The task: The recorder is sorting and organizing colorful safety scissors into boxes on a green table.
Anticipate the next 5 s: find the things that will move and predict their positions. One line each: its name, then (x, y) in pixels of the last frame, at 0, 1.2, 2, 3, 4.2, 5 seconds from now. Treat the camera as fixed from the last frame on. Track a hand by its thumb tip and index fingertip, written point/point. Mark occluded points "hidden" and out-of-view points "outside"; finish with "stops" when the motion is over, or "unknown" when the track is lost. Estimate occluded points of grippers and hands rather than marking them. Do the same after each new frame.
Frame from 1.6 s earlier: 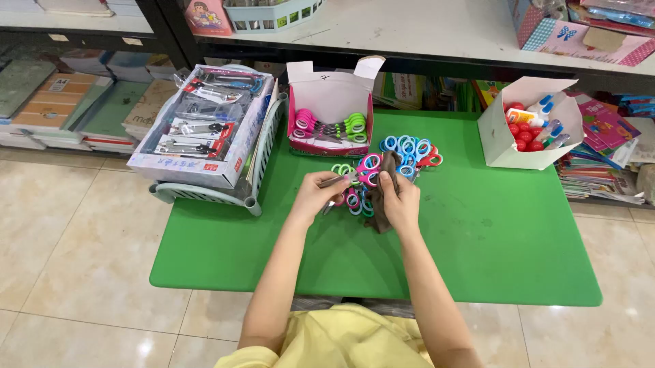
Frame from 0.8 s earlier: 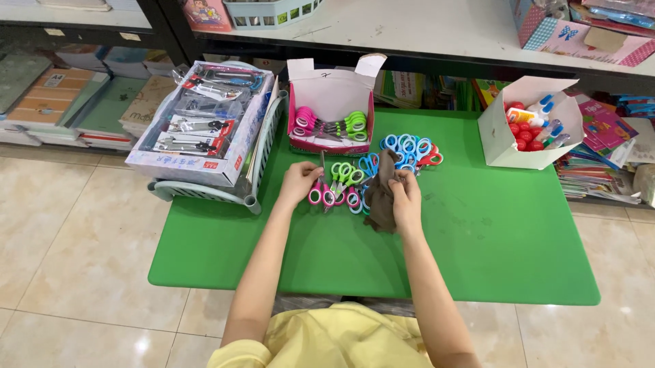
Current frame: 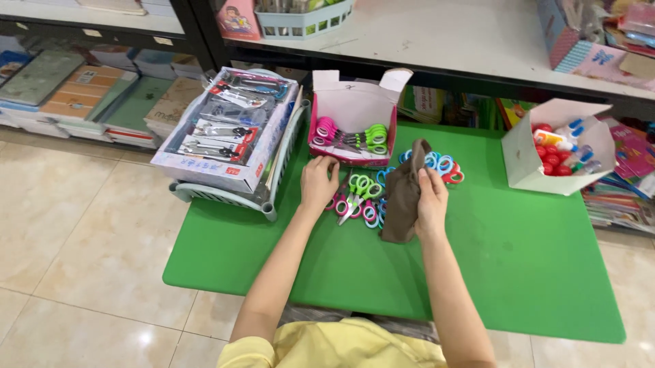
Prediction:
brown cloth: (402, 194) (375, 169) (393, 167) (411, 181) (387, 209) (390, 213)
pink-handled scissors: hidden (333, 134) (383, 159) (389, 187) (376, 190) (386, 180)
left hand: (336, 166)/(334, 165) (323, 132)/(323, 129) (367, 154)/(360, 155) (372, 188)/(371, 193) (372, 175)/(372, 184) (375, 175)/(372, 172)
right hand: (423, 172)/(420, 166) (366, 129)/(370, 126) (420, 153)/(409, 144) (437, 144)/(416, 145) (393, 188)/(402, 178) (402, 191)/(399, 183)

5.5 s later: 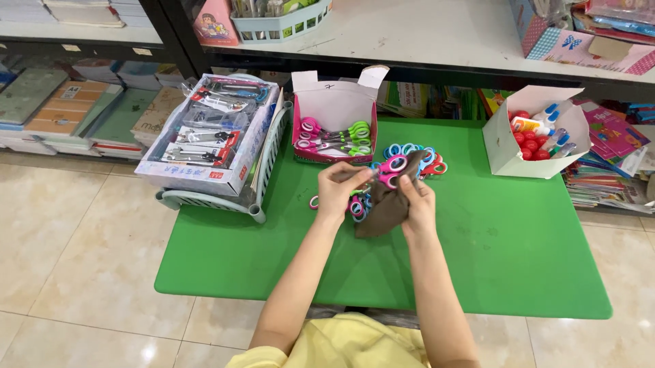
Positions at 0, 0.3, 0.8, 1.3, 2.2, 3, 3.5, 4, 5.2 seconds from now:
brown cloth: (389, 204) (400, 194) (393, 196) (390, 200) (384, 196) (351, 126) (335, 131) (360, 129) (382, 168)
pink-handled scissors: (383, 176) (397, 169) (384, 173) (359, 185) (320, 185) stops
pink-handled scissors: hidden hidden hidden hidden hidden hidden (311, 124) (310, 124) (365, 190)
left hand: (367, 173)/(365, 169) (383, 189)/(384, 188) (374, 196)/(374, 199) (341, 197)/(344, 199) (321, 202)/(314, 188) (310, 132)/(312, 134) (316, 139)/(316, 142) (317, 137)/(317, 132) (362, 187)/(357, 185)
right hand: (401, 178)/(394, 176) (427, 167)/(415, 163) (399, 171)/(397, 170) (382, 180)/(387, 191) (397, 171)/(390, 162) (346, 103)/(352, 102) (331, 121)/(338, 118) (367, 110)/(368, 108) (387, 147)/(379, 152)

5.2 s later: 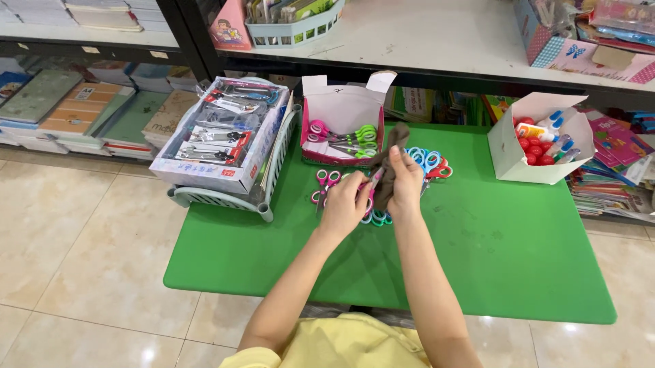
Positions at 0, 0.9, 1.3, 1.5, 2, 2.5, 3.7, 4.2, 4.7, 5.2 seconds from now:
brown cloth: (389, 169) (382, 177) (373, 190) (373, 196) (374, 203) (373, 214) (413, 216) (399, 211) (402, 217) (408, 186)
pink-handled scissors: (372, 189) (368, 182) (360, 180) (357, 180) (355, 177) (356, 186) (383, 197) (388, 177) (397, 179) (394, 172)
left hand: (370, 185)/(364, 183) (376, 178)/(371, 178) (359, 168)/(358, 172) (353, 171)/(354, 174) (343, 176)/(344, 175) (354, 157)/(357, 168) (379, 199)/(369, 185) (379, 180)/(371, 187) (390, 183)/(383, 181) (390, 186)/(382, 187)
right hand: (394, 148)/(386, 153) (400, 168)/(389, 162) (370, 181)/(373, 177) (364, 183)/(371, 177) (365, 186)/(365, 180) (375, 202)/(366, 184) (406, 180)/(395, 187) (421, 182)/(406, 175) (415, 200)/(404, 174) (407, 179)/(407, 170)

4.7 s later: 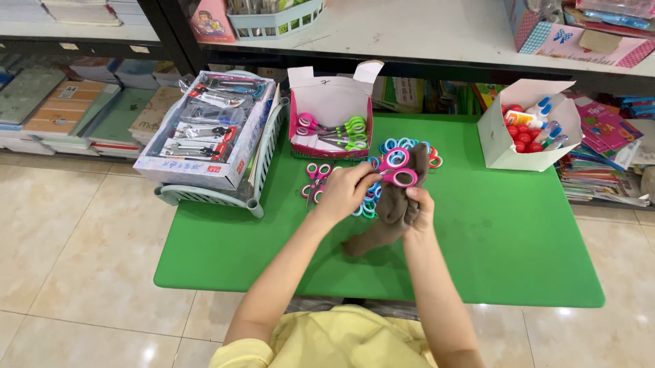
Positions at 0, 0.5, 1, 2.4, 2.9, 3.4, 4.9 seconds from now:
brown cloth: (394, 210) (399, 179) (400, 190) (380, 194) (382, 179) (383, 156) (376, 161)
pink-handled scissors: (388, 172) (385, 165) (374, 178) (319, 178) (323, 164) hidden hidden
left hand: (380, 175)/(374, 173) (380, 178)/(373, 180) (364, 183)/(357, 198) (323, 186)/(312, 186) (330, 162)/(322, 157) (346, 138)/(350, 138) (343, 139)/(348, 139)
right hand: (406, 192)/(395, 166) (397, 171)/(398, 162) (418, 175)/(408, 181) (396, 168)/(388, 164) (398, 143)/(385, 144) (383, 114)/(381, 114) (389, 125)/(381, 123)

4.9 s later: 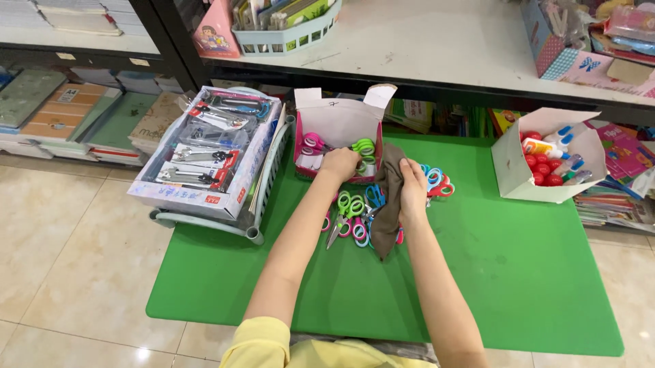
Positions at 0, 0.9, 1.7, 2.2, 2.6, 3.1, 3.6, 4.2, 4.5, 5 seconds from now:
brown cloth: (388, 199) (391, 221) (387, 256) (377, 261) (418, 256) (398, 254) (407, 252) (417, 261) (416, 243) (412, 236)
green-handled scissors: (361, 164) (363, 180) (367, 190) (324, 168) (375, 209) (387, 216) (382, 211) (394, 212) stops
left hand: (351, 167)/(357, 166) (367, 184)/(373, 173) (369, 220)/(384, 212) (330, 187)/(337, 195) (369, 230)/(374, 237) (380, 235)/(379, 234) (368, 225)/(366, 241) (384, 229)/(378, 242) (380, 225)/(375, 224) (384, 223)/(381, 223)
right hand: (404, 161)/(395, 157) (377, 191)/(373, 180) (377, 229)/(374, 232) (378, 242)/(371, 237) (460, 224)/(438, 220) (439, 218)/(420, 192) (399, 227)/(392, 213) (424, 231)/(401, 220) (442, 204)/(427, 200) (414, 220)/(413, 220)

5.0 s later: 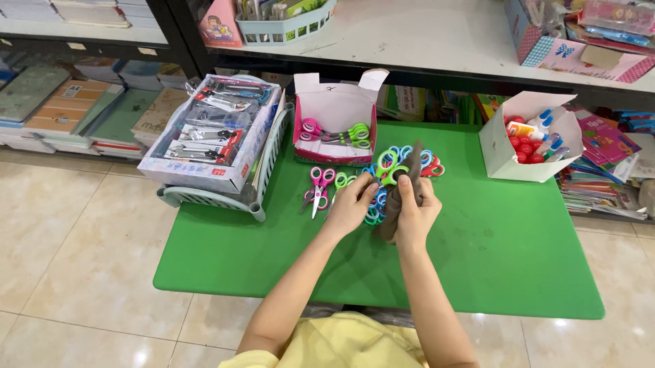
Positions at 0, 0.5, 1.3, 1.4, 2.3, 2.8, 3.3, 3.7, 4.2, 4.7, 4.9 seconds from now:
brown cloth: (401, 194) (398, 206) (393, 197) (386, 193) (380, 184) (371, 191) (365, 165) (347, 130) (348, 137) (384, 137) (373, 153)
green-handled scissors: (385, 176) (379, 177) (376, 180) (373, 182) (322, 177) (322, 180) stops
pink-handled scissors: hidden hidden hidden hidden (318, 131) (318, 131) (318, 131) (319, 132) (320, 132) (328, 117) (350, 138)
left hand: (376, 185)/(373, 186) (372, 187)/(368, 190) (375, 194)/(373, 191) (372, 195)/(371, 188) (326, 185)/(320, 187) (330, 192)/(316, 183) (319, 141)/(319, 134) (313, 123)/(314, 124) (312, 124)/(312, 126) (322, 117)/(313, 113) (344, 137)/(337, 132)
right hand: (403, 179)/(402, 181) (399, 180)/(392, 176) (410, 168)/(403, 160) (380, 175)/(402, 158) (396, 160)/(395, 148) (387, 161)/(385, 152) (369, 126)/(366, 124) (337, 124)/(340, 118) (339, 123)/(342, 118) (408, 114)/(398, 103) (405, 132)/(388, 119)

